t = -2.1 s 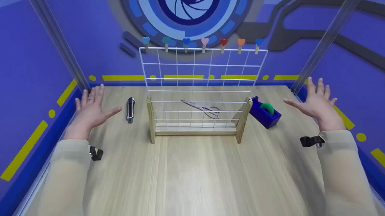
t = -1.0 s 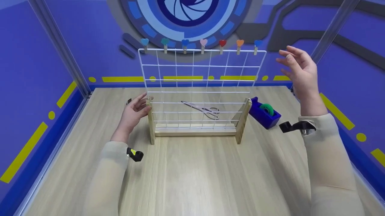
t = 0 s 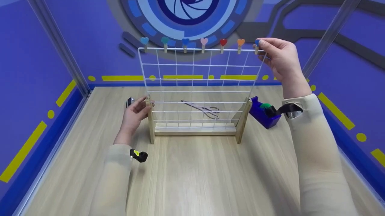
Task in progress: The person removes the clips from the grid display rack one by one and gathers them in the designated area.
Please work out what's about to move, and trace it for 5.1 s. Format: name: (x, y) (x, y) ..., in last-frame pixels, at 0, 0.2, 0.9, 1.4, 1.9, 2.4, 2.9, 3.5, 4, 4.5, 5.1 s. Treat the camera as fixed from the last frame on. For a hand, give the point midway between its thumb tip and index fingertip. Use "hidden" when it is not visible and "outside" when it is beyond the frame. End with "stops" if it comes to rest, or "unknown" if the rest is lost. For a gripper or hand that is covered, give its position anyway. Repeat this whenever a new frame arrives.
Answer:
blue heart clip: (257, 46) (257, 46) (259, 42) (268, 43) (249, 78) (231, 110) (215, 136) (206, 154) stops
right hand: (259, 44) (258, 44) (262, 39) (272, 38) (253, 73) (233, 109) (217, 136) (207, 155) (206, 156) (207, 155) (219, 135)

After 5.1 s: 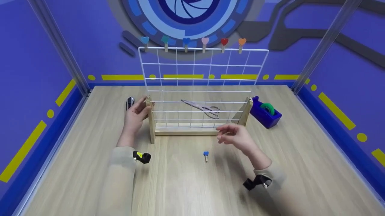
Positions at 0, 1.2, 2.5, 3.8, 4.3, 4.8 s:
orange heart clip: (242, 44) (242, 44) (243, 44) (235, 94) (223, 122) (215, 146)
right hand: (220, 135) (257, 39) (245, 42) (237, 95) (224, 123) (216, 148)

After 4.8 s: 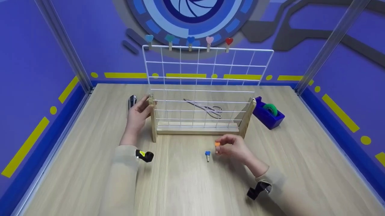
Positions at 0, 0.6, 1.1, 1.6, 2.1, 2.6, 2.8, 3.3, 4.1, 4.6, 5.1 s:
orange heart clip: (217, 146) (214, 155) stops
red heart clip: (229, 44) (229, 44) (229, 44) (229, 44) (229, 44) (229, 44) (229, 44) (229, 44) (229, 43) (230, 41) (236, 51)
right hand: (218, 147) (215, 156) (214, 156) (221, 144) (228, 115) (242, 67) (245, 49) (233, 38) (229, 44) (232, 41) (240, 49)

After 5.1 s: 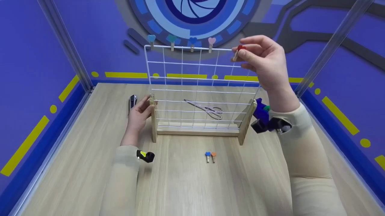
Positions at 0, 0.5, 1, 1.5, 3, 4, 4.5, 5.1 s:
red heart clip: (238, 52) (233, 86) (228, 116) (224, 137) (219, 156) stops
right hand: (242, 50) (233, 87) (228, 117) (224, 139) (220, 158) (228, 109) (231, 62) (215, 40)

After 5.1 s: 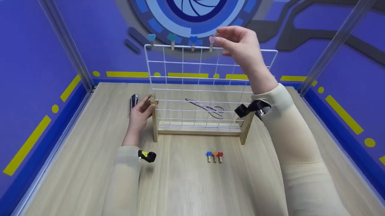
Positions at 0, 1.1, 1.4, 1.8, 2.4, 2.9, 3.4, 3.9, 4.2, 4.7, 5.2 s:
pink heart clip: (212, 43) (212, 44) (214, 42) (218, 47) (222, 74) (225, 103) (231, 128) (229, 149) (226, 156) stops
right hand: (216, 39) (214, 43) (216, 42) (221, 45) (223, 75) (225, 104) (231, 129) (229, 150) (228, 156) (227, 157) (231, 153)

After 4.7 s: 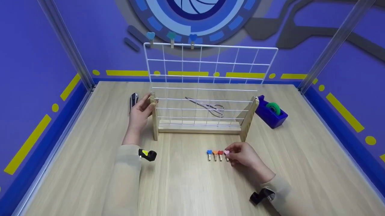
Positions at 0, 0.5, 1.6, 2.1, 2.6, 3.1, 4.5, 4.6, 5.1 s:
blue heart clip: (192, 40) (192, 40) (192, 40) (192, 40) (192, 40) (193, 41) (203, 70) (206, 76) (213, 103)
right hand: (227, 155) (231, 151) (223, 99) (214, 51) (199, 34) (194, 40) (205, 71) (208, 76) (215, 103)

